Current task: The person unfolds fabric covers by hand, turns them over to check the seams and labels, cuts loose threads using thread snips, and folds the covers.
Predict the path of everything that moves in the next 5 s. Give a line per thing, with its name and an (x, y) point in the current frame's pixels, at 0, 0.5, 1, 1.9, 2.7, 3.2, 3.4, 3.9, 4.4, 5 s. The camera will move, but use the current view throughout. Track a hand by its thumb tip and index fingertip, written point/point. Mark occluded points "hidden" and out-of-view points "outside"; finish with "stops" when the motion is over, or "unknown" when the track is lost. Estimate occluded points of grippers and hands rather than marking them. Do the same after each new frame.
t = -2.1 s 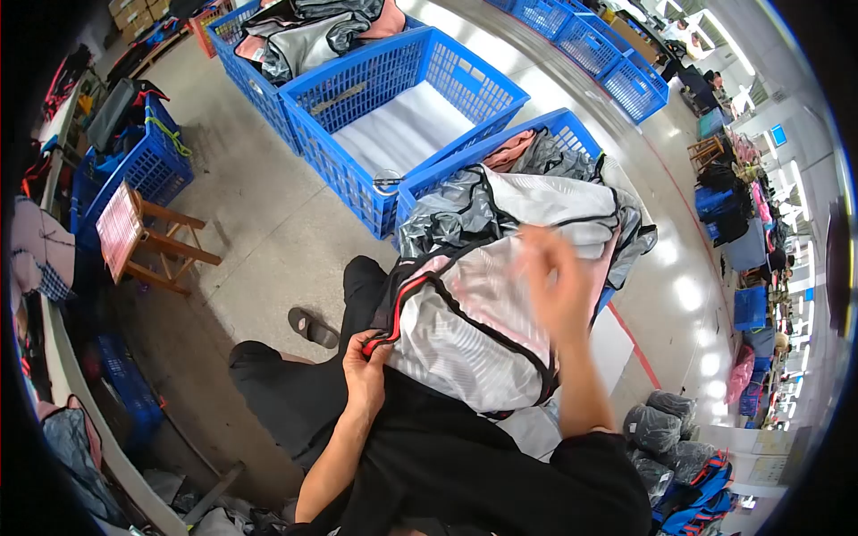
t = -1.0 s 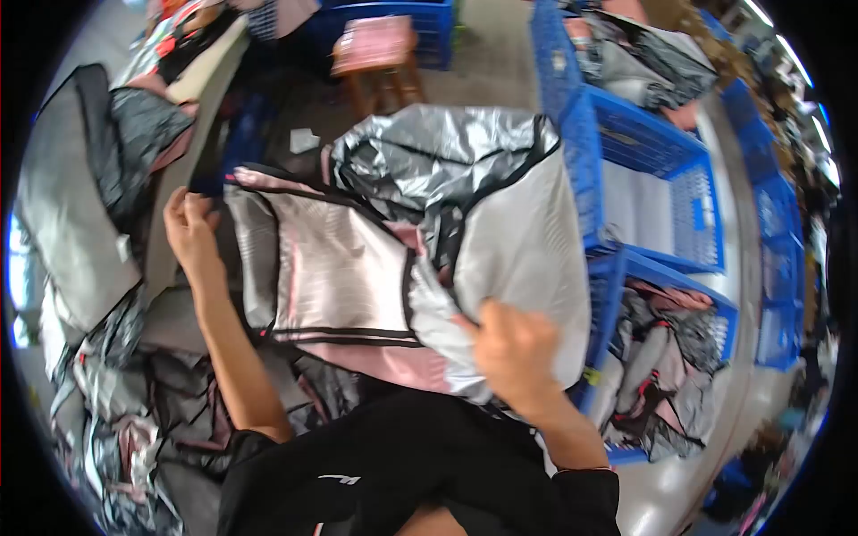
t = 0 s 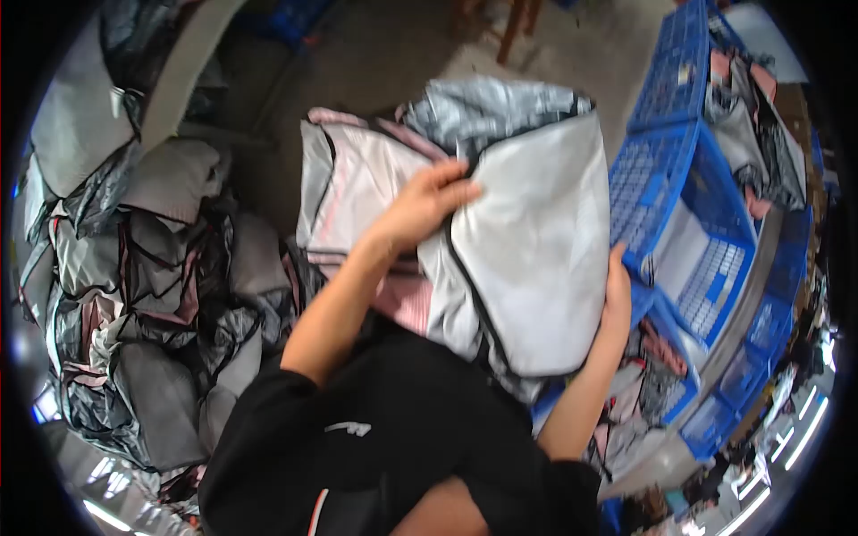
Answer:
pink, white and silver fabric cover: (469, 228) (482, 243) (510, 246) (415, 217) (436, 216) (520, 78) (454, 206) (408, 242) (417, 218) (402, 234)
left hand: (480, 192)/(486, 184) (462, 180)/(472, 170) (427, 181)/(442, 161) (328, 157)/(310, 149) (339, 118)/(320, 116) (545, 384)/(530, 386) (522, 353)/(538, 337) (488, 380)/(507, 318) (517, 336)/(527, 294) (311, 329)/(305, 320)
right hand: (612, 246)/(588, 247) (575, 304)/(558, 292) (593, 277)/(576, 259) (518, 298)/(535, 298) (545, 271)/(554, 266) (691, 103)/(661, 97) (626, 134)/(630, 114) (623, 210)/(643, 178) (606, 225)/(624, 226) (601, 221)/(626, 224)

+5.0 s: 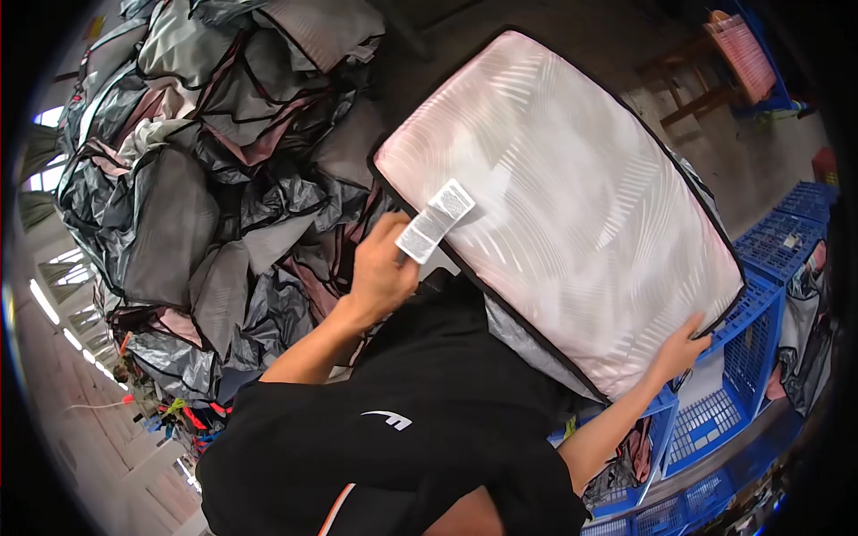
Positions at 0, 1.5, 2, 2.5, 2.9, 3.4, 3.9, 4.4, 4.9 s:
pink, white and silver fabric cover: (563, 214) (587, 226) stops
left hand: (421, 246)/(422, 233) (449, 197)/(456, 188) (442, 202)/(456, 194) (440, 204)/(457, 196) (440, 203)/(455, 195) (436, 206)/(454, 190) (442, 213)/(447, 198) stops

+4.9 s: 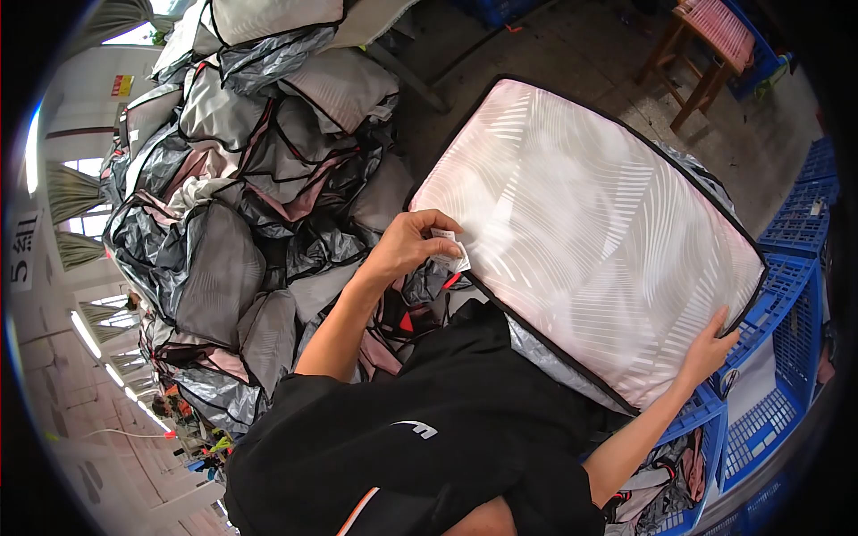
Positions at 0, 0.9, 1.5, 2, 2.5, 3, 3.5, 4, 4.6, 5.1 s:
pink, white and silver fabric cover: (590, 241) (590, 240) (588, 239) (599, 243) (640, 263) (631, 247) (604, 235) (648, 100) (704, 222) (667, 191)
left hand: (456, 248)/(458, 235) (461, 252)/(460, 237) (453, 247)/(461, 226) (449, 243)/(461, 229) (577, 208)/(585, 199) (645, 240)/(652, 229) (696, 187)/(678, 175) (825, 328)/(792, 282) (631, 295)/(675, 292) (636, 304)/(669, 286)
right hand: (725, 309)/(735, 324) (725, 308)/(736, 319) (725, 307)/(734, 320) (722, 308)/(729, 322) (714, 338)/(717, 349) (712, 344)/(712, 353) (713, 350)/(717, 356) (734, 394)/(739, 388) (709, 410)/(708, 404) (724, 302)/(739, 291)

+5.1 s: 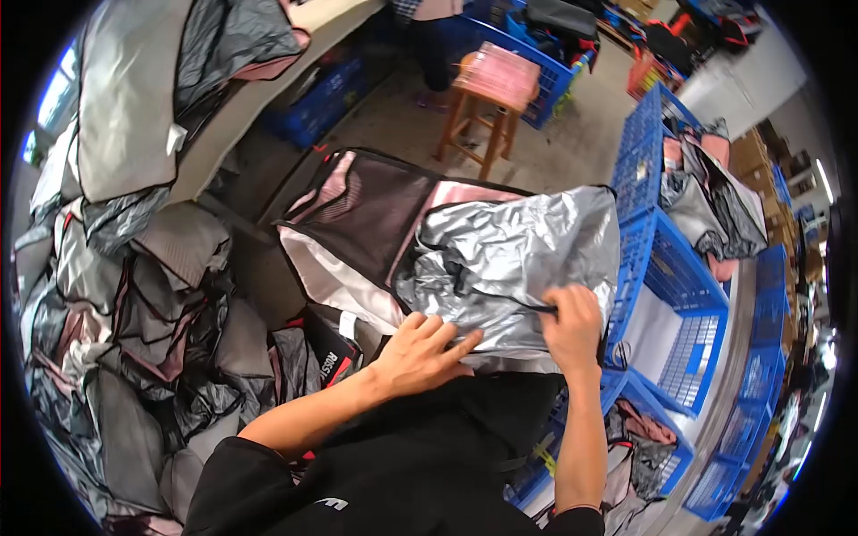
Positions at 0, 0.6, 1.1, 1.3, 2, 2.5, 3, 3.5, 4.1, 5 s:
pink, white and silver fabric cover: (449, 261) (475, 259) (474, 272) (470, 270) (456, 288) (473, 288) (489, 316) (488, 317) (488, 324) (479, 314)
left hand: (461, 358)/(480, 332) (456, 201)/(454, 208) (425, 232)/(426, 239) (394, 270)/(399, 272) (370, 355)/(383, 352) (482, 342)/(495, 326) (462, 376)/(470, 365) (438, 353)/(447, 354) (426, 371)/(445, 371) (422, 409)/(443, 400)
right hand: (545, 314)/(552, 299) (587, 324)/(611, 331) (568, 347)/(592, 344) (537, 380)/(565, 371) (485, 443)/(499, 444) (479, 453)/(486, 446) outside (600, 458)/(587, 454) (589, 412)/(590, 408) (660, 343)/(678, 333)

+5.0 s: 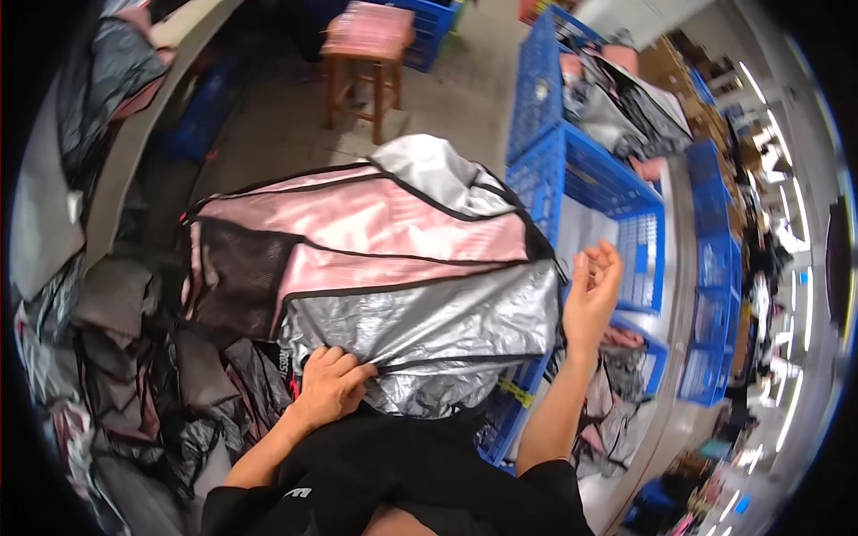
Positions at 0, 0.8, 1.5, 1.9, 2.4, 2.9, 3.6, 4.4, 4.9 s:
pink, white and silver fabric cover: (382, 275) (338, 273) (346, 244) (355, 253) (377, 247) (375, 271) (360, 286) (389, 275) (373, 281)
left hand: (358, 385)/(373, 371) (368, 388)/(372, 376) (361, 330)/(364, 310) (365, 348)/(358, 340) (413, 297)/(418, 240) (356, 383)/(346, 378) (293, 343)/(327, 334) (393, 313)/(391, 287) (340, 306)/(343, 308)
right hand: (583, 260)/(603, 245) (465, 190)/(495, 184) (526, 200)/(539, 224) (473, 287)/(480, 297) (475, 330)/(481, 333) (501, 309)/(499, 311) (458, 365)/(459, 360) (442, 429)/(432, 422) (451, 411)/(441, 405)

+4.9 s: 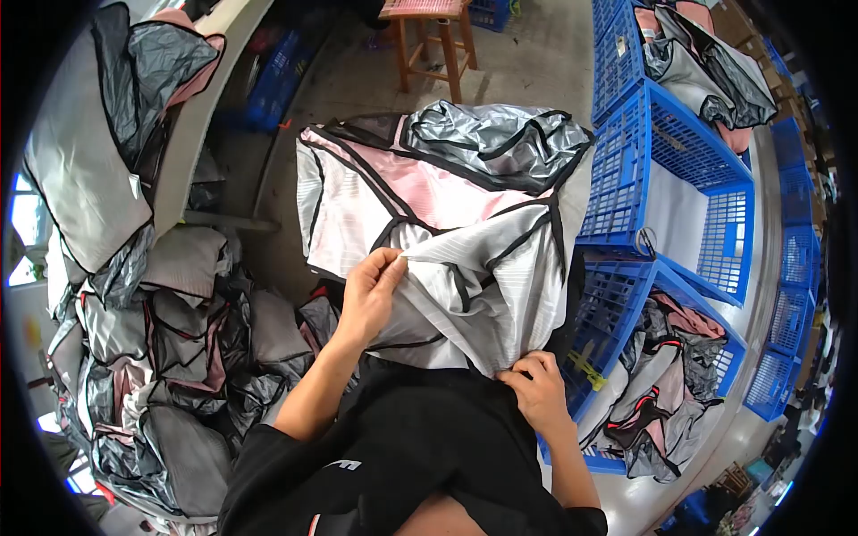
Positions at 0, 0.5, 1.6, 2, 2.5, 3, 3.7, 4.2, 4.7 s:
pink, white and silver fabric cover: (442, 234) (434, 238) (450, 232) (478, 218) (492, 215) (497, 206) (513, 210) (500, 201) (460, 204)
left hand: (404, 260)/(408, 263) (418, 268)/(419, 265) (521, 282)/(495, 263) (533, 261)/(515, 240) (498, 237)/(496, 221) (498, 226)/(502, 219) (490, 224)/(493, 227) (487, 220)/(489, 221) (480, 225)/(484, 220)
right hand: (516, 384)/(505, 376) (474, 300)/(490, 285) (492, 398)/(486, 391) (450, 397)/(442, 387) (652, 244)/(649, 247) (646, 242)/(645, 245) (646, 242)/(649, 243) (638, 252)/(648, 252) (660, 244)/(659, 244)

